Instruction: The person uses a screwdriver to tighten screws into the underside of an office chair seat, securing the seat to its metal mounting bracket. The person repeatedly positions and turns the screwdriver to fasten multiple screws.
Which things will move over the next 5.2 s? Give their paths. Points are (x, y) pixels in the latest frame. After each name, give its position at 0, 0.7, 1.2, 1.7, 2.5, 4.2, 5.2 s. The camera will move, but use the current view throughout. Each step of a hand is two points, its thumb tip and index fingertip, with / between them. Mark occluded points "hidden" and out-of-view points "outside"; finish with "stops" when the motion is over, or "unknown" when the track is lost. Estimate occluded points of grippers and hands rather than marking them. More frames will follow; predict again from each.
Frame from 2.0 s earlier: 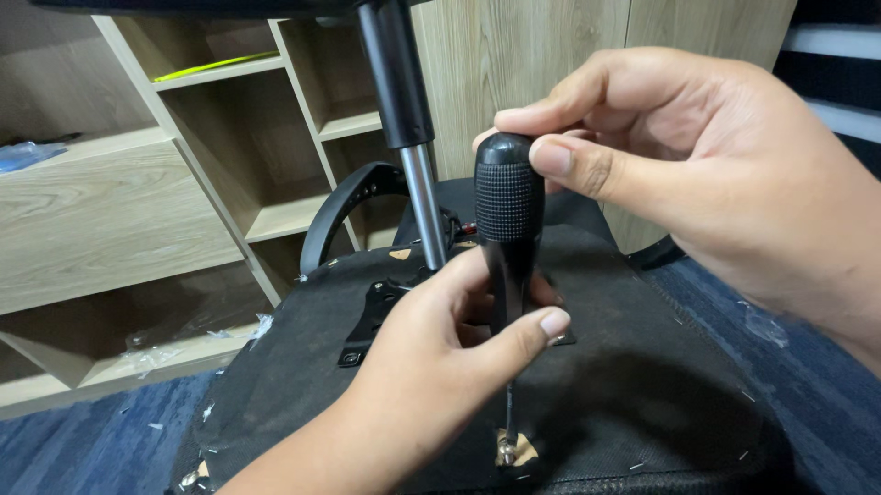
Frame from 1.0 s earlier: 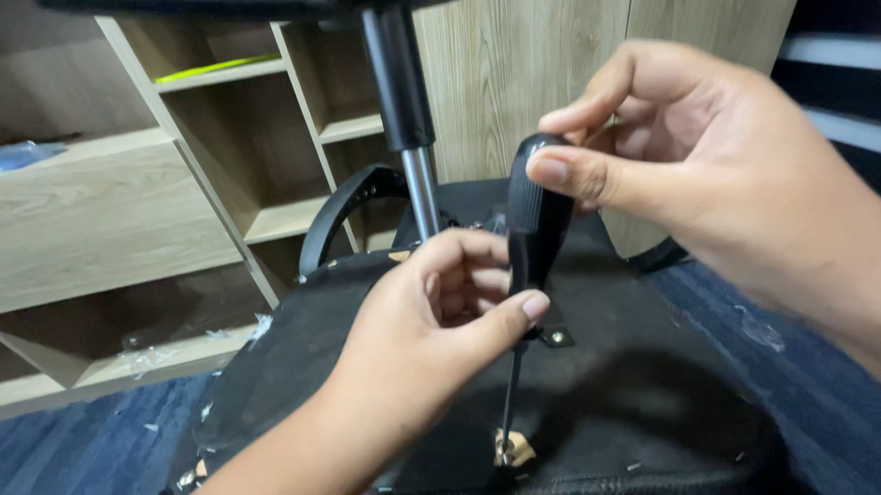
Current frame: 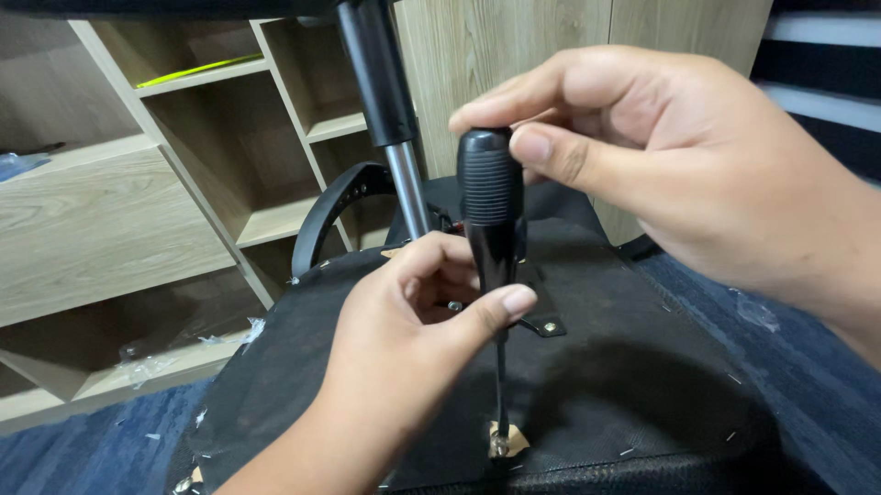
black-handled screwdriver: (496, 261) (520, 258) (517, 253) (513, 254) (510, 257) (524, 261) (505, 266)
left hand: (526, 304)/(501, 278) (527, 298)/(506, 253) (525, 300)/(502, 248) (519, 277)/(501, 225) (283, 31)/(344, 81) outside (506, 373)/(509, 356)
right hand: (530, 154)/(486, 133) (514, 164)/(506, 128) (514, 174)/(496, 139) (546, 179)/(501, 130) (544, 173)/(499, 128) (559, 179)/(520, 131) (552, 179)/(502, 132)

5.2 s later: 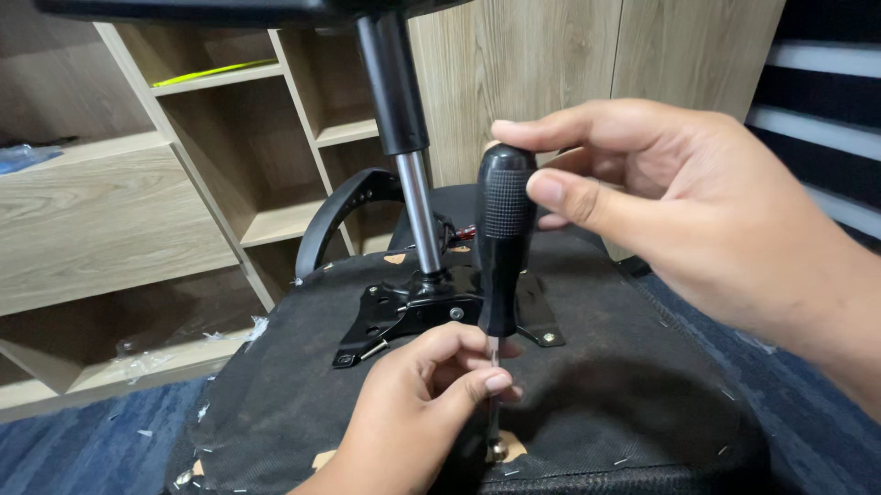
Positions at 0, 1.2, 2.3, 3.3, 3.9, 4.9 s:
black-handled screwdriver: (501, 272) (511, 262) (481, 263) (505, 271) (501, 268) (446, 271)
left hand: (499, 377)/(502, 360) (503, 436)/(506, 420) (502, 433)/(504, 428) (508, 414)/(514, 412) (513, 395)/(524, 382) (495, 435)/(505, 422)
right hand: (547, 191)/(502, 145) (539, 175)/(506, 131) (476, 182)/(476, 148) (493, 189)/(494, 153) (492, 185)/(491, 149) (424, 197)/(422, 160)

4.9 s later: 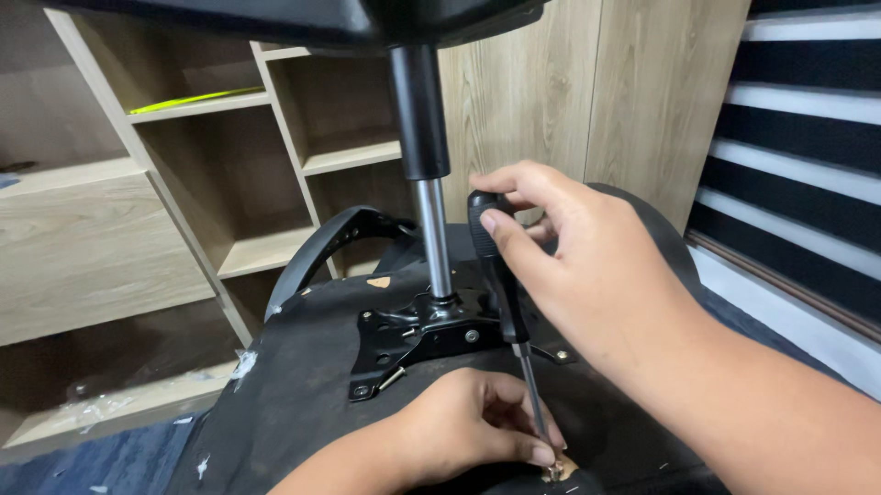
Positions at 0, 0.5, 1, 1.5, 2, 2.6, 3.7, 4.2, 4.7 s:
black-handled screwdriver: (505, 296) (511, 297) (540, 294) (548, 292) (513, 313) (510, 324) (521, 323) (524, 321) (509, 314)
small silver screw: (555, 469) (557, 485) (560, 477) (552, 465) (555, 477) (550, 490) (542, 488) (538, 488) outside
left hand: (543, 461)/(550, 446) (547, 480)/(548, 463) (551, 470)/(554, 458) (541, 467)/(554, 445) (542, 484)/(550, 459) (526, 291)/(506, 256) (526, 299)/(524, 274) (529, 312)/(512, 255) (518, 322)/(514, 300)
right hand: (487, 223)/(476, 187) (491, 227)/(484, 184) (519, 232)/(518, 171) (531, 237)/(536, 175) (508, 224)/(467, 197) (498, 220)/(476, 206) (514, 233)/(488, 207) (484, 261)/(513, 213) (507, 243)/(489, 214)

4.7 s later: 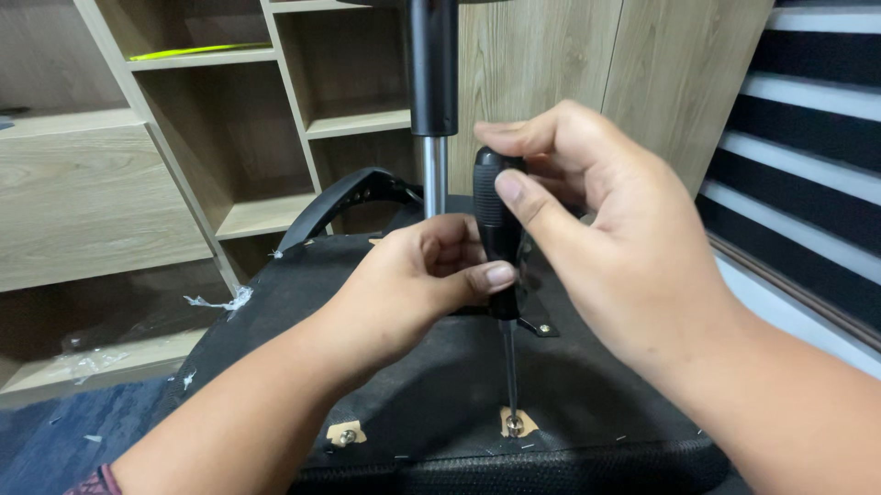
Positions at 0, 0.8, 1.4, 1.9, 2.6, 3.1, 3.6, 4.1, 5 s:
black-handled screwdriver: (501, 261) (513, 246) (521, 247) (546, 238) (560, 234) (556, 237) (542, 252) (529, 255) (533, 248)
small silver screw: (513, 426) (530, 422) (535, 417) (543, 408) (561, 392) (582, 398) (588, 416) (580, 422) (564, 417)
left hand: (510, 274)/(509, 255) (511, 310)/(514, 260) (493, 358)/(506, 286) (443, 329)/(462, 306) (434, 344)/(447, 333) (438, 341)/(449, 333) (539, 235)/(499, 201) (527, 226)/(517, 224) (539, 247)/(524, 214)
right hand: (503, 179)/(488, 150) (504, 159)/(501, 129) (508, 159)/(510, 123) (541, 151)/(544, 120) (571, 154)/(566, 116) (555, 153)/(558, 112) (564, 150)/(547, 120) (546, 136)/(518, 111) (544, 150)/(532, 133)

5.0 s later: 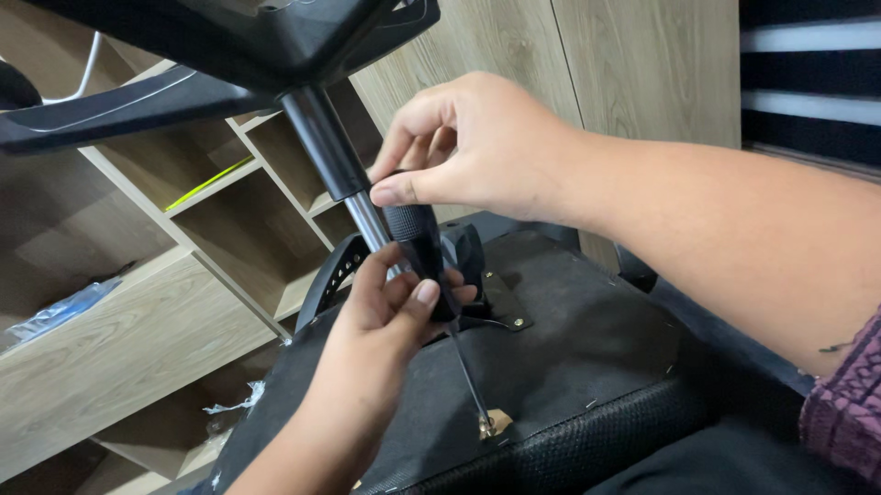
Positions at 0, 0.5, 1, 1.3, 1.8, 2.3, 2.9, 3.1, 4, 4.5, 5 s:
black-handled screwdriver: (432, 278) (431, 280) (427, 284) (406, 292) (408, 293) (403, 295) (414, 295) (421, 299) (431, 288) (415, 296) (412, 297)
left hand: (434, 277)/(431, 246) (440, 303)/(427, 270) (433, 307)/(430, 282) (434, 317)/(429, 299) (440, 323)/(422, 302) (433, 318)/(417, 300) (431, 316)/(429, 306) (416, 318)/(450, 303) (499, 422)/(482, 414) (500, 424)/(484, 414) (493, 424)/(491, 412)
right hand: (396, 199)/(391, 186) (391, 190)/(403, 177) (379, 200)/(379, 185) (348, 208)/(339, 201) (346, 213)/(320, 195) (354, 210)/(335, 200) (356, 218)/(352, 205) (340, 247)/(369, 213) (377, 189)/(375, 191) (367, 209)/(349, 202) (366, 206)/(353, 203)

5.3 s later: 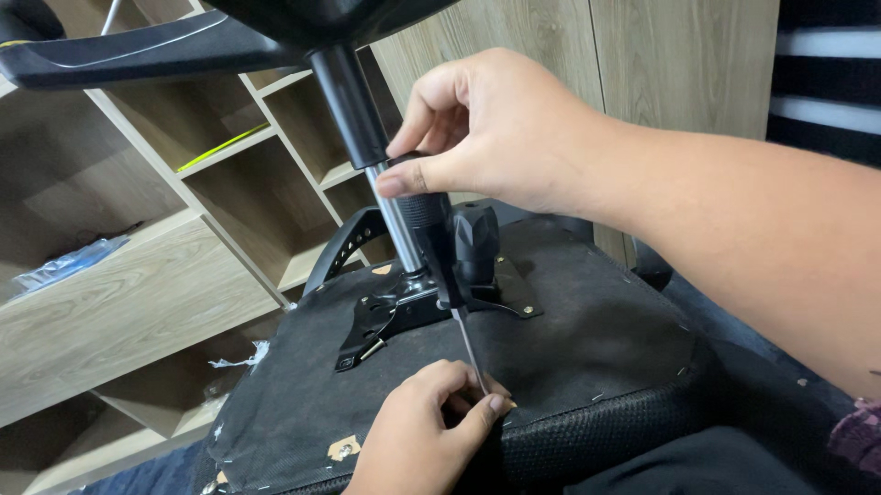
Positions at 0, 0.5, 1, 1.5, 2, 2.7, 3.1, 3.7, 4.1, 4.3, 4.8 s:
right hand: (395, 191)/(409, 169) (367, 204)/(394, 184) (364, 210)/(401, 188) (389, 195)/(406, 174) (385, 187)/(400, 182) (384, 196)/(398, 178) (381, 186)/(380, 176) (389, 205)/(414, 176) (381, 204)/(401, 179) (383, 204)/(397, 184) (407, 201)/(430, 163)

